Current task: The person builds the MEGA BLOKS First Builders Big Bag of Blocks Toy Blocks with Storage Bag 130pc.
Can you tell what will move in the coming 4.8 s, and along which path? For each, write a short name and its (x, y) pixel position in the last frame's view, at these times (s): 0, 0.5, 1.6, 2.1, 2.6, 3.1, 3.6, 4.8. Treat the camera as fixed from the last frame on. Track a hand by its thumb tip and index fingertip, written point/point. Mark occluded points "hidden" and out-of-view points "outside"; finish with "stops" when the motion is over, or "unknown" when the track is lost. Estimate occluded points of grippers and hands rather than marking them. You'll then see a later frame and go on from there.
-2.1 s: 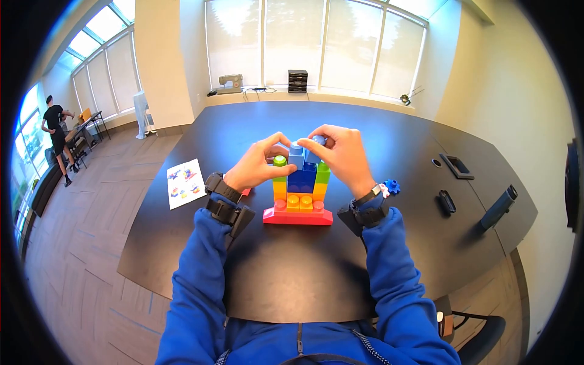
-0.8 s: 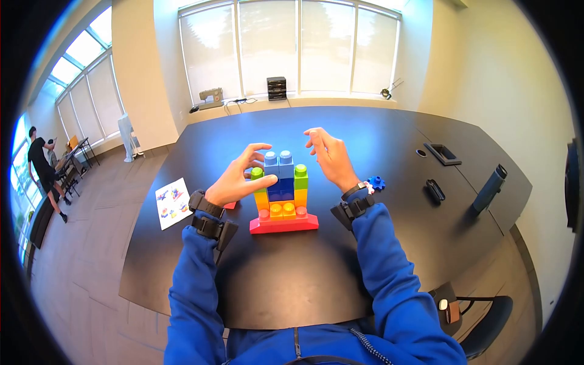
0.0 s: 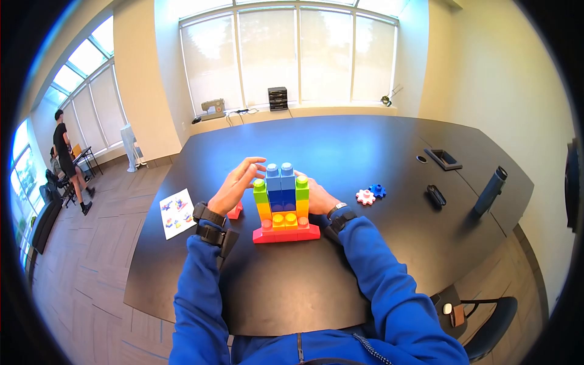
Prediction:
small light blue single-stud block: hidden hidden hidden (334, 199) (323, 148) (275, 148) stops
light blue block with gear peg: hidden (213, 204) (213, 204) (213, 204) (213, 204) (213, 204) hidden (224, 219)
left hand: (257, 165)/(264, 157) (252, 167)/(275, 179) (284, 190)/(285, 180) (284, 191)/(286, 176) (284, 193)/(285, 177) (285, 193)/(286, 181) (252, 172)/(246, 152) (229, 220)/(224, 203)
right hand: (290, 198)/(284, 184) (284, 200)/(280, 193) (268, 164)/(273, 150) (316, 157)/(315, 140) (317, 152)/(318, 141) (272, 151)/(263, 133) (341, 131)/(341, 103) (364, 200)/(362, 192)

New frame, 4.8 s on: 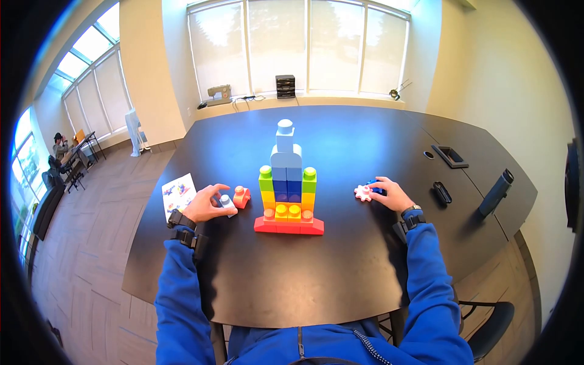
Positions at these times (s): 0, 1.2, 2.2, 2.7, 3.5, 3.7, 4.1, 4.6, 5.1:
multicolored block structure with red base: (288, 205) (288, 205) (288, 205) (288, 205) (285, 203) (286, 203) (286, 201) (283, 193) (280, 193)
light blue block with gear peg: (227, 205) (279, 207) (269, 203) stops
red block with gear peg: (242, 197) hidden (234, 192) (281, 222) (294, 208) (293, 207) (296, 205) (292, 192) (292, 192)
left hand: (232, 207)/(227, 189) (274, 202)/(273, 193) (232, 193)/(224, 192) (267, 223)/(270, 214) (269, 231)/(265, 208) (268, 229)/(264, 206) (269, 230)/(265, 203) (269, 225)/(260, 202) (269, 224)/(258, 202)
right hand: (370, 192)/(369, 184) (370, 192)/(369, 184) (375, 167)/(376, 159) (288, 222)/(282, 208) (297, 205)/(295, 201) (297, 206)/(296, 202) (300, 202)/(299, 198) (335, 169)/(332, 165) (380, 181)/(369, 174)

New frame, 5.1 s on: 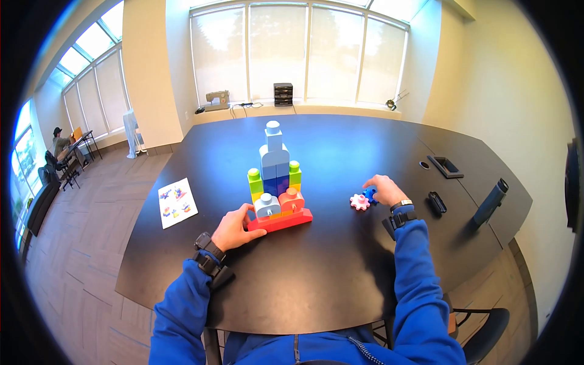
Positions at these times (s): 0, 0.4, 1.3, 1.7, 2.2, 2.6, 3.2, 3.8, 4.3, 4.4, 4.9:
dark blue toy gear: (370, 195) (364, 196) (327, 184) (267, 217) (265, 218) (269, 211) stops
pale pink toy gear: (360, 202) (360, 202) (360, 202) (360, 202) (360, 202) (351, 199) (337, 196) (296, 210) stops
left hand: (265, 231)/(254, 209) (267, 233)/(251, 214) (270, 235)/(256, 207) (271, 232)/(262, 196) (271, 233)/(262, 197) (271, 234)/(263, 197) (267, 231)/(262, 196) (265, 219)/(261, 192) (264, 218)/(260, 191) (265, 217)/(261, 190) (271, 231)/(262, 193)
right hand: (376, 190)/(365, 183) (361, 202)/(352, 195) (336, 188)/(334, 178) (283, 227)/(286, 217) (282, 227)/(285, 221) (301, 195)/(306, 190) (342, 196)/(340, 192) (302, 214)/(300, 206) (298, 215)/(299, 206) stops

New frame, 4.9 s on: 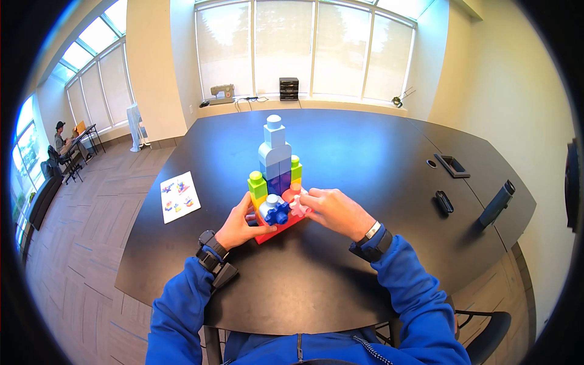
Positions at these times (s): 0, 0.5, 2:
pale pink toy gear: (298, 207) (299, 201) (294, 196)
left hand: (275, 229)/(266, 188) (273, 226)/(266, 190) (259, 218)/(251, 183)
right hand: (302, 212)/(304, 203) (302, 207)/(300, 200) (317, 183)/(308, 171)

